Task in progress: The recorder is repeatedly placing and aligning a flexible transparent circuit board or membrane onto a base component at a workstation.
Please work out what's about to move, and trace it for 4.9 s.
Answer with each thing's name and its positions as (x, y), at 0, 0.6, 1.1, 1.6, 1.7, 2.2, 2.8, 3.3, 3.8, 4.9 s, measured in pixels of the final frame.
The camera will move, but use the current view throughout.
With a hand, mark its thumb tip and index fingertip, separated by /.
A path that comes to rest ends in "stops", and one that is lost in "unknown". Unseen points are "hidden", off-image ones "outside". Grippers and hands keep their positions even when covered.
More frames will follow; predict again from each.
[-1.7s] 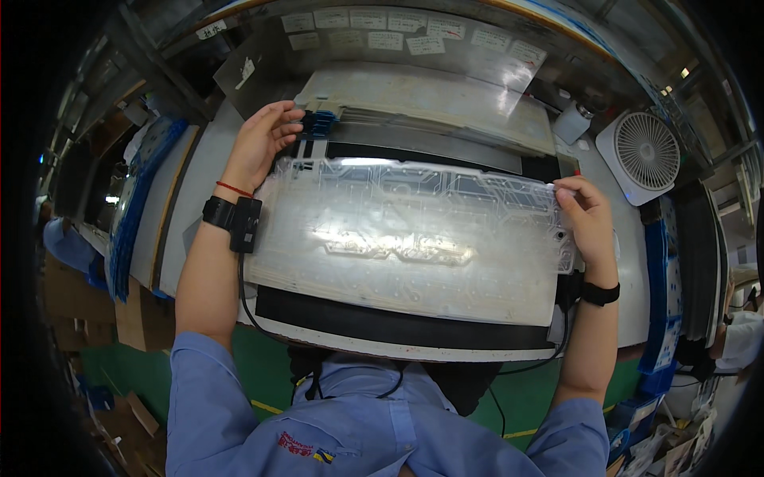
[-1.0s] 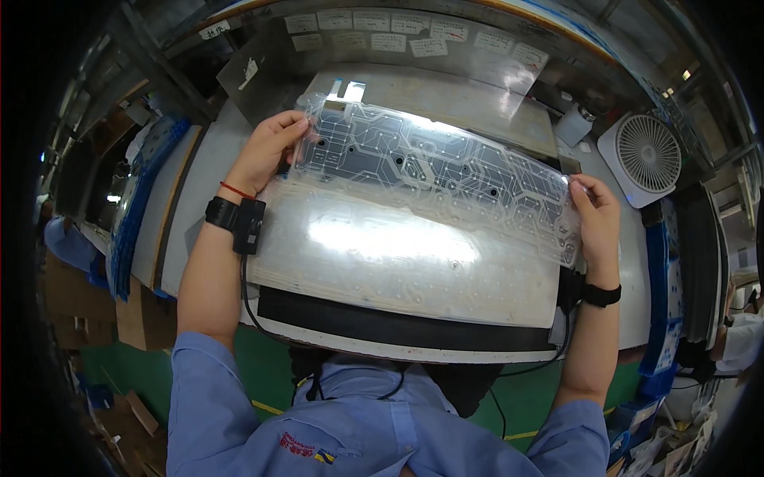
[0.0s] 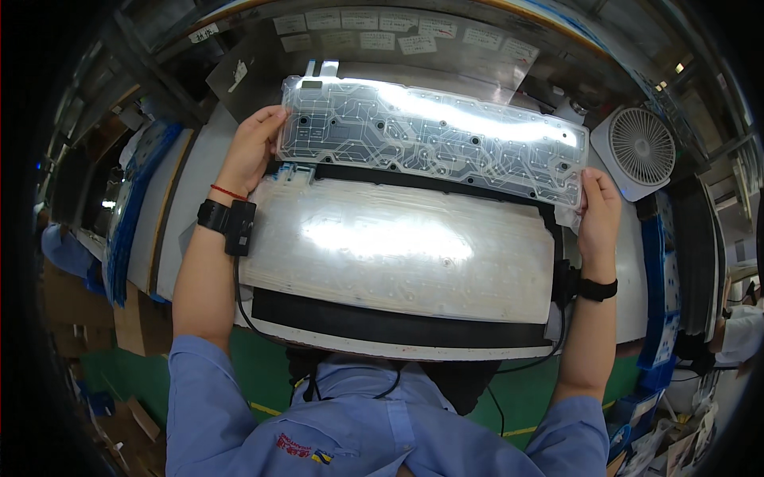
transparent keyboard circuit membrane: (434, 136) (436, 136) (424, 97) (424, 97) (424, 97) (424, 97) (424, 97) (424, 97) (424, 97) hidden
transparent keyboard circuit membrane: (401, 246) (401, 246) (401, 246) (401, 246) (401, 246) (417, 211) (412, 209) (420, 187) (425, 153) (437, 143)
left hand: (279, 111)/(292, 113) (285, 114)/(296, 105) (269, 104)/(282, 98) (272, 105)/(285, 101) (273, 105)/(285, 101) (280, 112)/(299, 120) (298, 130)/(306, 119) (275, 107)/(295, 109) (288, 117)/(299, 117) (285, 115)/(295, 108)
right hand: (589, 172)/(578, 173) (585, 174)/(593, 152) (572, 178)/(568, 175) (537, 218)/(545, 216) (535, 231)/(540, 220) (551, 210)/(550, 199) (548, 202)/(543, 191) (565, 182)/(559, 176) (577, 173)/(571, 167) (580, 174)/(588, 152)

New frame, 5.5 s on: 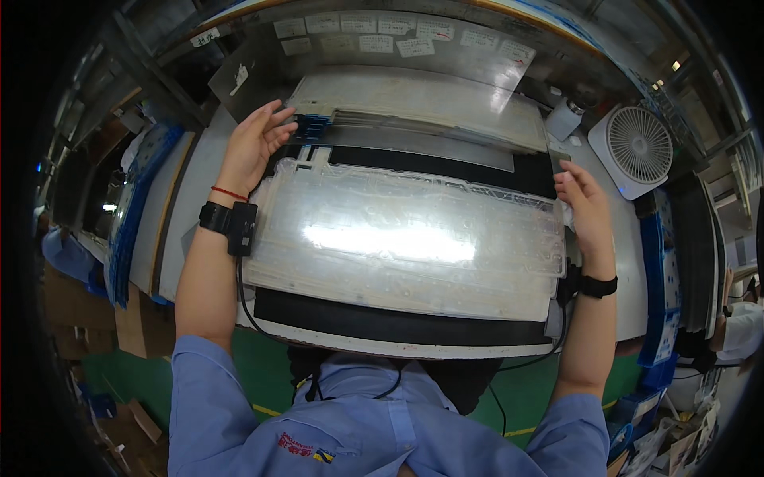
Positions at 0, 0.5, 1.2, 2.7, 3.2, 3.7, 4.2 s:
transparent keyboard circuit membrane: (412, 222) (416, 189) (431, 140) (420, 96) stops
transparent keyboard circuit membrane: hidden hidden (405, 230) (405, 230) (410, 215) (412, 197) (424, 152)
left hand: (269, 106)/(282, 102) (274, 109)/(296, 113) (284, 115)/(293, 115) (271, 109)/(285, 102) (277, 110)/(293, 109) (276, 110)/(294, 114) (286, 118)/(297, 119)
right hand: (566, 175)/(561, 165) (559, 180)/(555, 177) (576, 171)/(566, 173) (536, 215)/(536, 193) (543, 210)/(541, 193) (552, 191)/(551, 181) (572, 172)/(563, 171)

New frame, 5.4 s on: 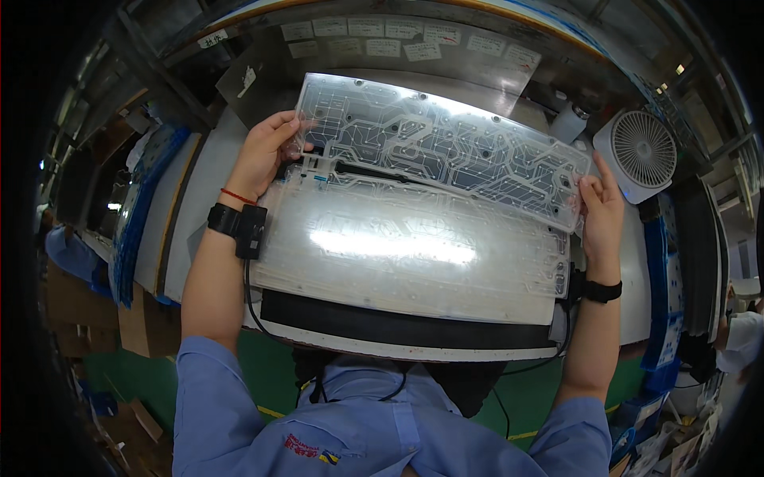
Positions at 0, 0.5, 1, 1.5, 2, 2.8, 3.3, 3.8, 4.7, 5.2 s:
transparent keyboard circuit membrane: (444, 145) (445, 146) (433, 126) (429, 100) (429, 100) hidden hidden hidden hidden hidden
transparent keyboard circuit membrane: (413, 233) (413, 233) (413, 233) (413, 233) (430, 174) (436, 141) (443, 143) (441, 143) (429, 102) (429, 102)
transparent keyboard circuit membrane: hidden hidden hidden hidden hidden (406, 250) (406, 250) (406, 250) (406, 250) (418, 228)
bunch of translucent circuit membranes: hidden hidden hidden hidden hidden hidden hidden hidden (406, 255) (418, 232)
left hand: (296, 120)/(307, 114) (297, 122)/(313, 121) (284, 117)/(299, 112) (283, 113)/(296, 108) (300, 121)/(313, 130) (282, 113)/(295, 115) (281, 111)/(294, 110) (295, 117)/(304, 115) (281, 111)/(296, 108) (279, 111)/(298, 113)
right hand: (584, 181)/(592, 157) (584, 181)/(592, 158) (590, 176)/(591, 155) (540, 218)/(538, 218) (564, 188)/(561, 186) (585, 177)/(574, 178) (588, 179)/(591, 156) (582, 183)/(590, 154) (533, 240)/(552, 231) (552, 220)/(555, 215)

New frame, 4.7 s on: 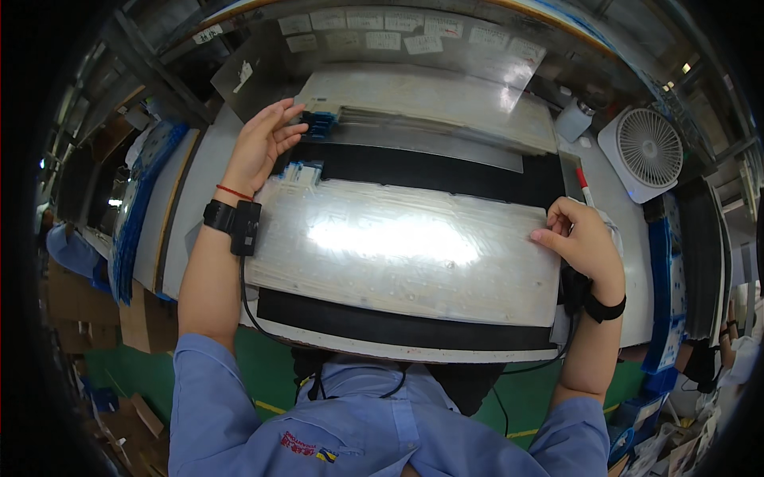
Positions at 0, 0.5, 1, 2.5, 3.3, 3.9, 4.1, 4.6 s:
transparent keyboard circuit membrane: (405, 249) (417, 225) (418, 203) (432, 141) (434, 146) (442, 141) (430, 99) (430, 99)
bunch of translucent circuit membranes: (405, 253) (417, 229) (418, 207) (418, 225) stops
left hand: (278, 105)/(293, 102) (275, 106)/(295, 108) (303, 125)/(310, 121) (284, 109)/(295, 110) (256, 101)/(273, 103) (288, 113)/(296, 111) (277, 106)/(287, 101) (281, 106)/(292, 101)
right hand: (535, 238)/(555, 230) (555, 219)/(558, 214) (560, 204)/(555, 192) (582, 176)/(572, 175) (612, 173)/(602, 173) (588, 177)/(591, 155) (592, 174)/(590, 157) (551, 203)/(547, 195)

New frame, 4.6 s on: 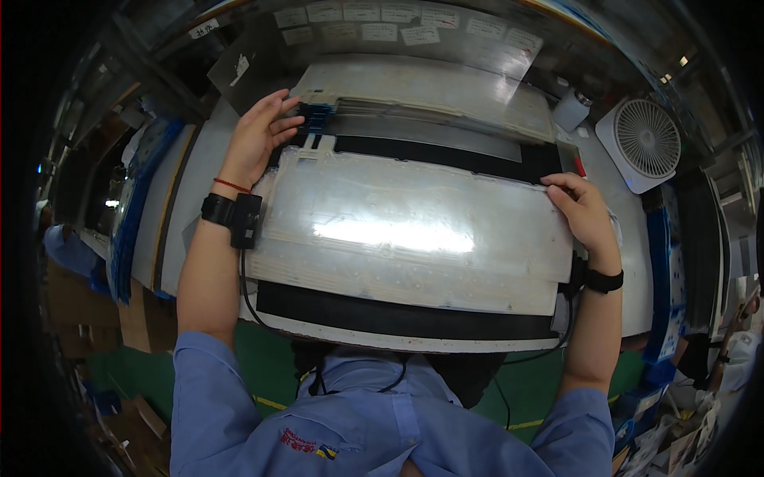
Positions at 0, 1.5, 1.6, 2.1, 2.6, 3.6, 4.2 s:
transparent keyboard circuit membrane: (418, 213) (432, 128) (432, 128) (432, 125) (440, 129) (427, 85) (427, 85)
right hand: (549, 192)/(545, 183) (586, 164)/(576, 165) (587, 164)/(577, 164) (590, 163)/(580, 165) (594, 164)/(593, 147) (572, 169)/(568, 156) (562, 178)/(557, 175)

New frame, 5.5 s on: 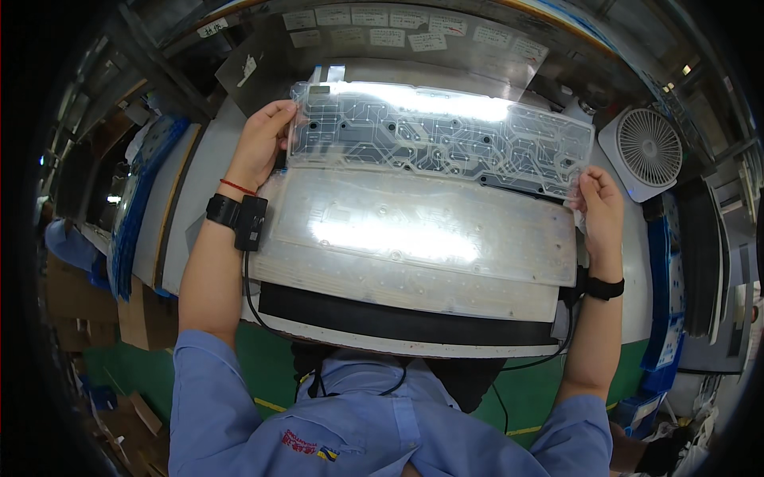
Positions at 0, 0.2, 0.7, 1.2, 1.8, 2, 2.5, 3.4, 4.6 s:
transparent keyboard circuit membrane: (439, 136) (439, 139) (444, 148) (439, 140) (435, 138) (434, 139) (433, 138) (447, 140) (440, 120)
left hand: (291, 106)/(301, 110) (292, 106)/(295, 96) (328, 176)/(343, 146) (288, 107)/(298, 118) (289, 104)/(299, 108) (286, 103)/(297, 107) (284, 103)/(295, 108) (279, 102)/(293, 104) (286, 108)/(298, 101)
right hand: (585, 175)/(579, 172) (580, 178)/(575, 166) (576, 180)/(571, 167) (582, 178)/(576, 166) (586, 176)/(577, 168) (587, 173)/(577, 172) (590, 172)/(579, 175) (609, 172)/(602, 165) (598, 172)/(600, 153)

